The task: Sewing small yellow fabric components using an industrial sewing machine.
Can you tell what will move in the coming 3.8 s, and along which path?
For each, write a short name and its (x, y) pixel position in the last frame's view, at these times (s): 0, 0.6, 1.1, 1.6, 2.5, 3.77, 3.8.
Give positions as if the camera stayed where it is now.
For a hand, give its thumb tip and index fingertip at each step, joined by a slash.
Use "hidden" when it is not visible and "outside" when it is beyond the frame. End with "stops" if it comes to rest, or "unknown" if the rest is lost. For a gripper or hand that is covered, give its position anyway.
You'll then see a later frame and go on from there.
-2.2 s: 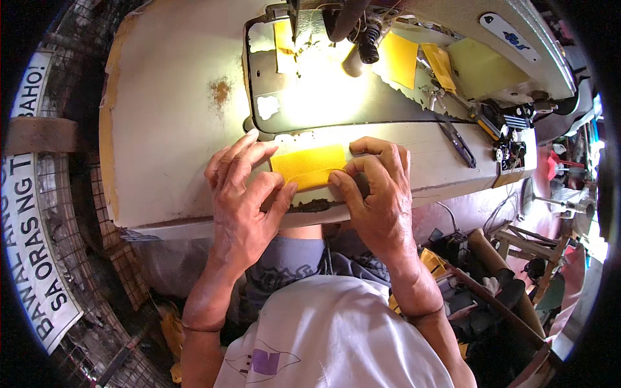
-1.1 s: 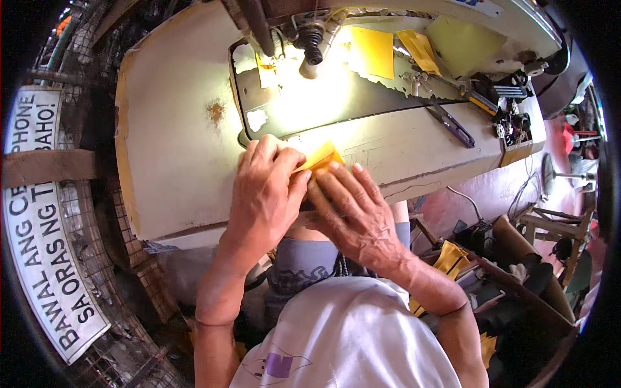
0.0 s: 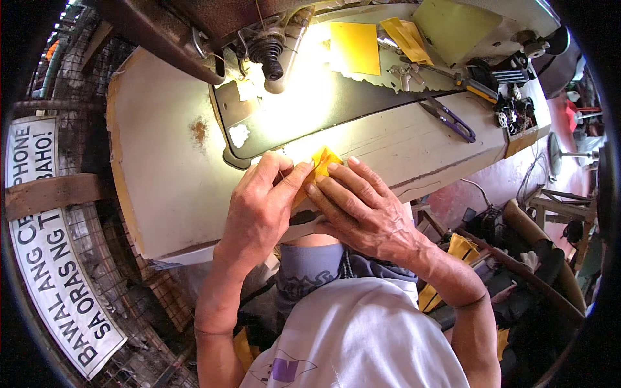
yellow fabric piece: (319, 166) (320, 167) (323, 165) (324, 165) (268, 127) (278, 124) (278, 124)
left hand: (297, 189)/(310, 161) (298, 188)/(312, 163) (301, 192)/(315, 164) (307, 196)/(317, 167) (243, 146)/(260, 127) (259, 162)/(270, 135) (259, 162)/(270, 136)
right hand: (324, 228)/(311, 191) (326, 226)/(311, 192) (329, 226)/(309, 196) (339, 224)/(315, 197) (302, 141)/(284, 116) (317, 139)/(302, 121) (313, 146)/(295, 128)

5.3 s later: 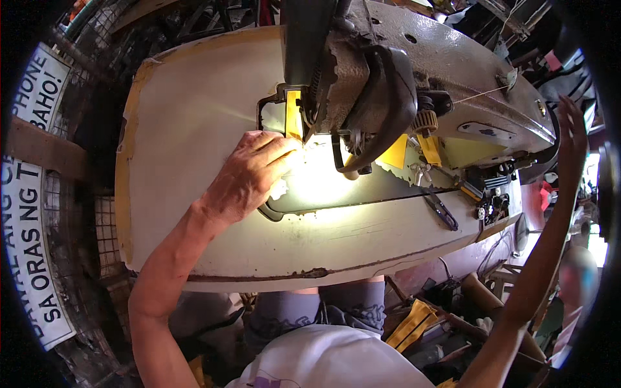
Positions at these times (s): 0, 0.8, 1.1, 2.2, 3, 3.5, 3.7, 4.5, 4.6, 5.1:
yellow fabric piece: (297, 155) (300, 155) (298, 156) (295, 152) (293, 151) (294, 149) (295, 149) (303, 183) (298, 183) (304, 184)
purple thread snips: (441, 210) (441, 210) (445, 203) (402, 195) (410, 204) stops
left hand: (285, 174)/(300, 157) (288, 168)/(304, 153) (289, 172)/(301, 157) (283, 168)/(297, 153) (280, 163)/(295, 150) (276, 162)/(292, 148) (275, 161)/(291, 147) (292, 186)/(295, 164) (276, 183)/(285, 165) (273, 196)/(287, 177)
right hand: (560, 108)/(560, 94) (513, 174)/(523, 158) (447, 215)/(450, 199) (384, 208)/(389, 183) (545, 100)/(542, 97) (563, 109)/(561, 94) (557, 108)/(549, 96) (413, 202)/(416, 185) (350, 210)/(342, 192) (328, 201)/(310, 173)

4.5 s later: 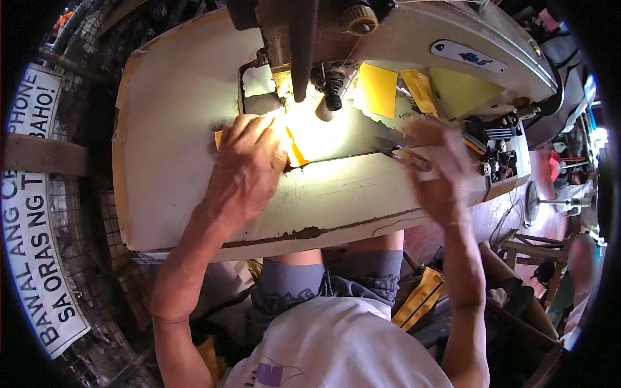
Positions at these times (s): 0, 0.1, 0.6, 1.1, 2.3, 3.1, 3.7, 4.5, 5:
yellow fabric piece: (292, 144) (287, 144) (293, 144) (290, 144) (289, 145) (292, 136) (296, 137) (279, 89) (281, 85)
left hand: (281, 147)/(283, 124) (265, 146)/(272, 127) (265, 160)/(277, 140) (264, 163)/(276, 142) (278, 167)/(283, 151) (283, 157)/(289, 136) (291, 162)/(294, 144) (277, 119)/(279, 105) (280, 113)/(284, 100)
right hand: (412, 157)/(412, 138) (344, 168)/(333, 148) (320, 160)/(298, 132) (314, 166)/(299, 141) (309, 186)/(300, 155) (295, 212)/(302, 155) (306, 208)/(308, 167) (497, 150)/(523, 120) (558, 65)/(552, 58)

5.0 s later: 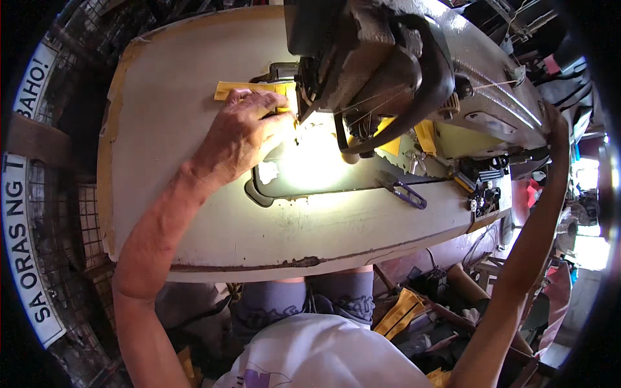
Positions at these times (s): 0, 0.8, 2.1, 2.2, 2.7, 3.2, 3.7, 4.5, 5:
yellow fabric piece: (287, 105) (280, 150) (284, 142) (286, 139) (284, 139) (266, 157) (285, 158) (288, 135) (287, 154)
folded yellow fabric strip: (243, 91) (243, 91) (243, 91) (243, 91) (243, 91) (249, 214) (334, 181) (345, 183) (317, 220)
purple thread snips: (404, 192) (404, 192) (404, 192) (404, 192) (404, 192) (404, 192) (402, 192) (415, 202) (375, 188)
left hand: (283, 134)/(288, 121) (269, 158)/(269, 150) (274, 155)/(284, 138) (273, 154)/(284, 137) (269, 153)/(285, 135) (266, 176)/(269, 158) (278, 183)/(285, 163) (312, 177)/(324, 166) (290, 217)/(303, 203)
right hand: (550, 108)/(545, 100) (355, 196)/(353, 180) (531, 166)/(532, 147) (556, 137)/(557, 122) (541, 109)/(541, 101) (530, 168)/(537, 161) (400, 197)/(408, 177) (419, 207)/(418, 187) (370, 193)/(375, 175)

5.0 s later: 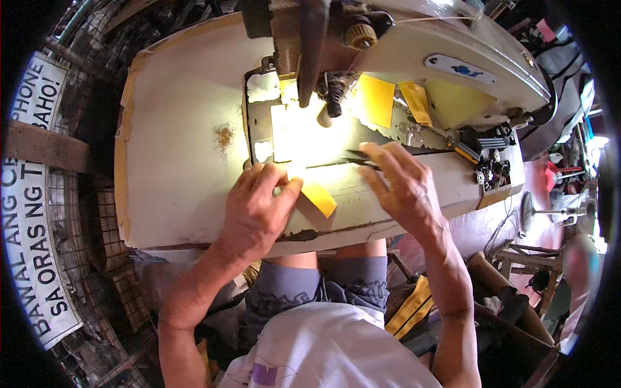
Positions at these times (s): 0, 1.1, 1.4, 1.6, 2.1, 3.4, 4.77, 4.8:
yellow fabric piece: (281, 133) (281, 133) (281, 133) (281, 133) (281, 135) (286, 136) (274, 110) (277, 105)
folded yellow fabric strip: (314, 195) (322, 198) (325, 204) (373, 196) (412, 113) (416, 101) stops
purple thread snips: (370, 160) (320, 158) (399, 182) (409, 188) stops
left hand: (292, 195)/(302, 180) (298, 207)/(304, 191) (307, 213)/(309, 200) (355, 210)/(352, 191) (269, 156)/(275, 142) (279, 168)/(295, 151) (261, 133)/(267, 106) (262, 134)/(268, 107)
right hand: (369, 168)/(372, 150) (328, 168)/(318, 154) (391, 192)/(397, 158) (376, 211)/(384, 178) (414, 126)/(415, 95) (319, 189)/(310, 163) (384, 135)/(388, 127) (382, 131)/(385, 123)

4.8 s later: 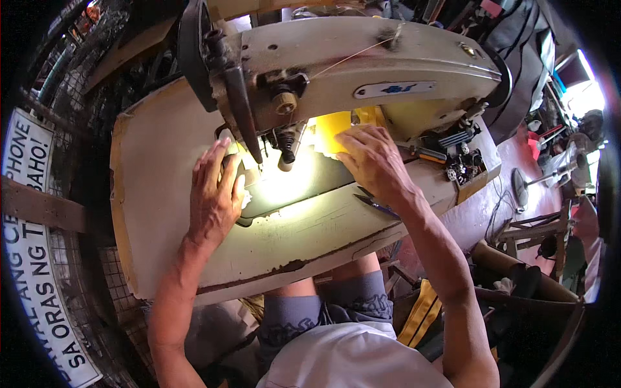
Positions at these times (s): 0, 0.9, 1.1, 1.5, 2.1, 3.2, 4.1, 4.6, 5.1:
yellow fabric piece: (333, 131) (276, 233) (273, 250) (271, 254) (275, 236) (257, 240) (262, 235) (270, 235) (279, 232)
left hand: (237, 183)/(238, 158) (269, 230)/(273, 222) (265, 237)/(261, 236) (267, 226)/(263, 221) (280, 237)/(271, 225) (261, 252)/(263, 233) (291, 271)/(275, 241) (296, 273)/(278, 244) (288, 264)/(284, 237)
right hand: (345, 157)/(346, 150) (294, 253)/(289, 231) (306, 258)/(290, 237) (303, 263)/(294, 246) (295, 232)/(294, 224) (300, 244)/(287, 227) (304, 248)/(294, 230) (303, 278)/(296, 248) (300, 280)/(294, 249)

